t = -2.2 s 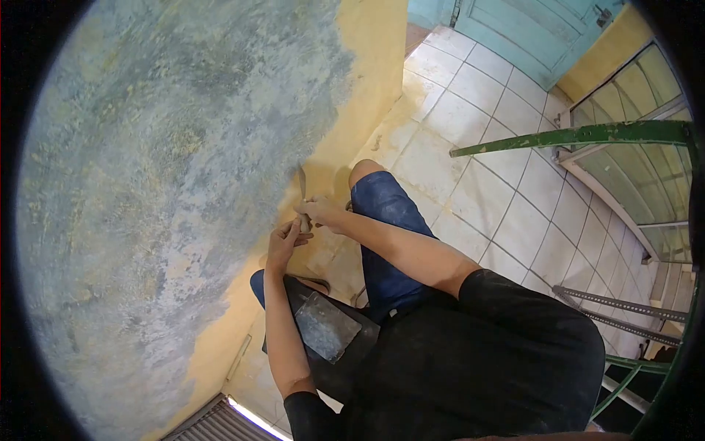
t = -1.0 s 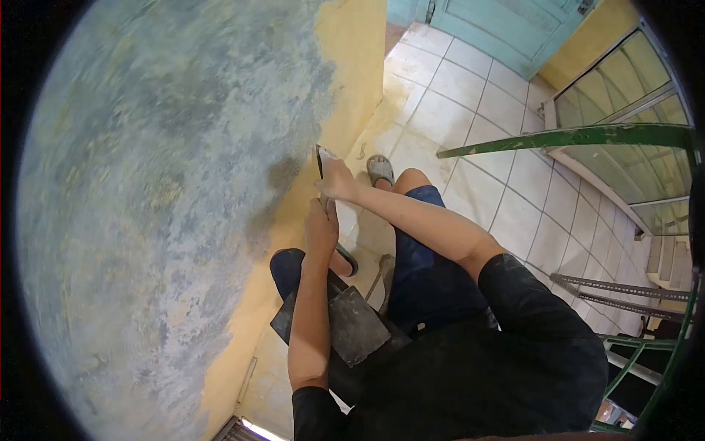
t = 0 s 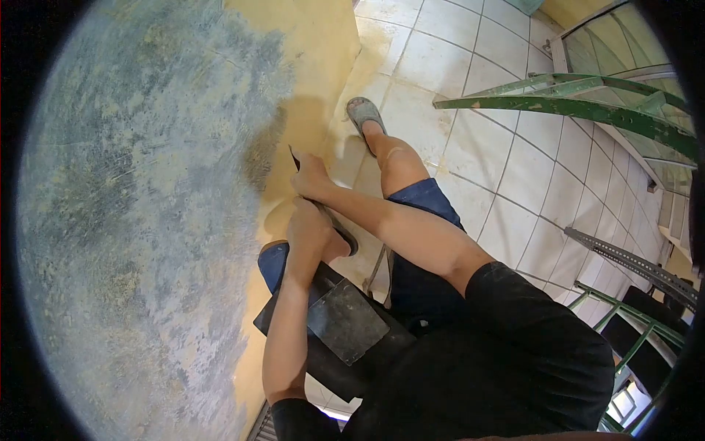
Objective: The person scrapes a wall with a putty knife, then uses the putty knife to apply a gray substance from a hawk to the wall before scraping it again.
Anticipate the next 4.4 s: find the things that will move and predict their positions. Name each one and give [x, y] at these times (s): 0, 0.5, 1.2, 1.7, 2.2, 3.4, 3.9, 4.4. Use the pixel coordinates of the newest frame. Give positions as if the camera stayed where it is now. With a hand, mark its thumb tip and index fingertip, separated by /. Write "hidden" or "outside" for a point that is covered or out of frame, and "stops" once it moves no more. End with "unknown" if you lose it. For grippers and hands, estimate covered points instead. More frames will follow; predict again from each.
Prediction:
putty knife with handle: [296, 162] [295, 128] [293, 127] [293, 126] [294, 125] stops
left hand: [319, 203]/[304, 206] [308, 166]/[296, 170] [311, 164]/[301, 171] [314, 163]/[304, 169] [311, 164]/[301, 169] [315, 159]/[304, 165] [320, 161]/[307, 165] [324, 160]/[309, 164]
right hand: [295, 175]/[292, 161] [294, 139]/[291, 128] [294, 137]/[291, 131] [294, 134]/[295, 129] [294, 135]/[296, 132] [294, 131]/[297, 129] stops

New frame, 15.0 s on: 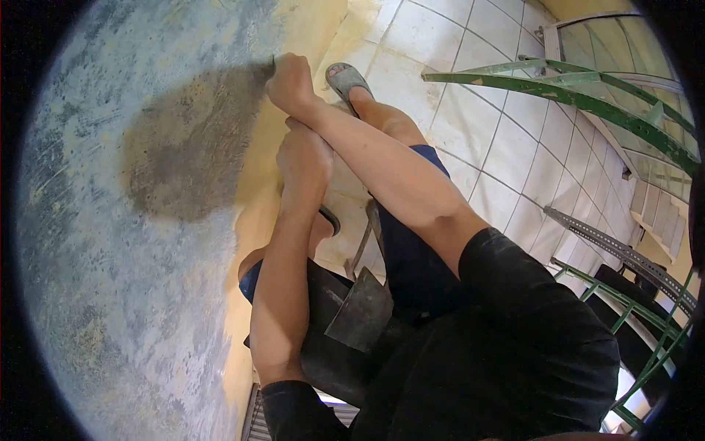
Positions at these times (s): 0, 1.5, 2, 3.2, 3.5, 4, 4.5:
putty knife with handle: [274, 64] [271, 79] [272, 78] [274, 73] [270, 71] stops
left hand: [322, 133]/[295, 130] [333, 141]/[319, 145] [334, 143]/[310, 143] [329, 139]/[318, 143] [335, 136]/[323, 139] [337, 139]/[328, 139] [337, 136]/[323, 133]
right hand: [273, 83]/[278, 80] [280, 94]/[283, 91] [279, 97]/[284, 93] [279, 89]/[284, 90] [278, 88]/[284, 89] [278, 88]/[281, 84] [278, 86]/[279, 81]

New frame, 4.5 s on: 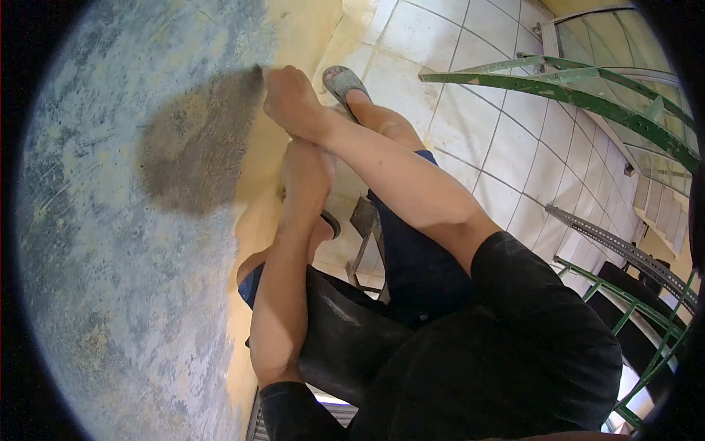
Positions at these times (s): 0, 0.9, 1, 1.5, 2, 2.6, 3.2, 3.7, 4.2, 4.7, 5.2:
putty knife with handle: [262, 75] [273, 78] [284, 121] [287, 148] [286, 158] [271, 177] [239, 252] [230, 237] [232, 229] [236, 224] [234, 229]
small rectangular metal scraper: [363, 216] [363, 216] [363, 216] [353, 218] [352, 209] [309, 159] [304, 148] [278, 103] [258, 71] [251, 84] [249, 86]
large dark plastering hawk sheet: [337, 336] [337, 336] [337, 336] [337, 336] [337, 336] [337, 336] [329, 343] [320, 336] stops
left hand: [331, 141]/[317, 139] [308, 131]/[286, 135] [297, 141]/[282, 146] [293, 173]/[284, 182] [291, 183]/[286, 186] [266, 203]/[265, 214] [255, 289]/[244, 280] [247, 274]/[236, 264] [246, 271]/[238, 264] [248, 267]/[241, 255] [245, 271]/[236, 255]
right hand: [271, 94]/[273, 88] [265, 86]/[276, 86] [282, 81]/[288, 90] [369, 207]/[371, 205] [363, 202]/[366, 199] [320, 67]/[324, 67] [298, 89]/[294, 94] [274, 73]/[279, 70] [257, 92]/[263, 62] [254, 99]/[259, 71] [255, 102]/[258, 74]

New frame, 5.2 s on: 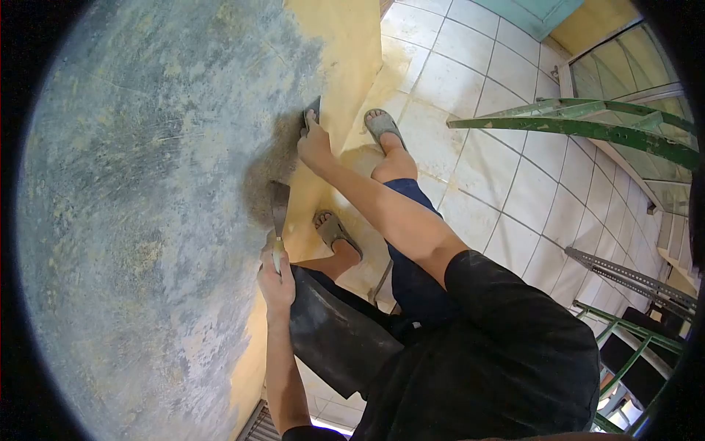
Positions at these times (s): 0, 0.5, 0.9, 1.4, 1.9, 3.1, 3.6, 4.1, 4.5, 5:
right hand: [308, 130]/[312, 108] [309, 131]/[316, 104] [311, 131]/[313, 117] [311, 129]/[313, 112] [308, 131]/[311, 111] [319, 116]/[321, 107] [308, 130]/[313, 111] [308, 131]/[306, 120] [308, 120]/[311, 103] [304, 123]/[309, 102]

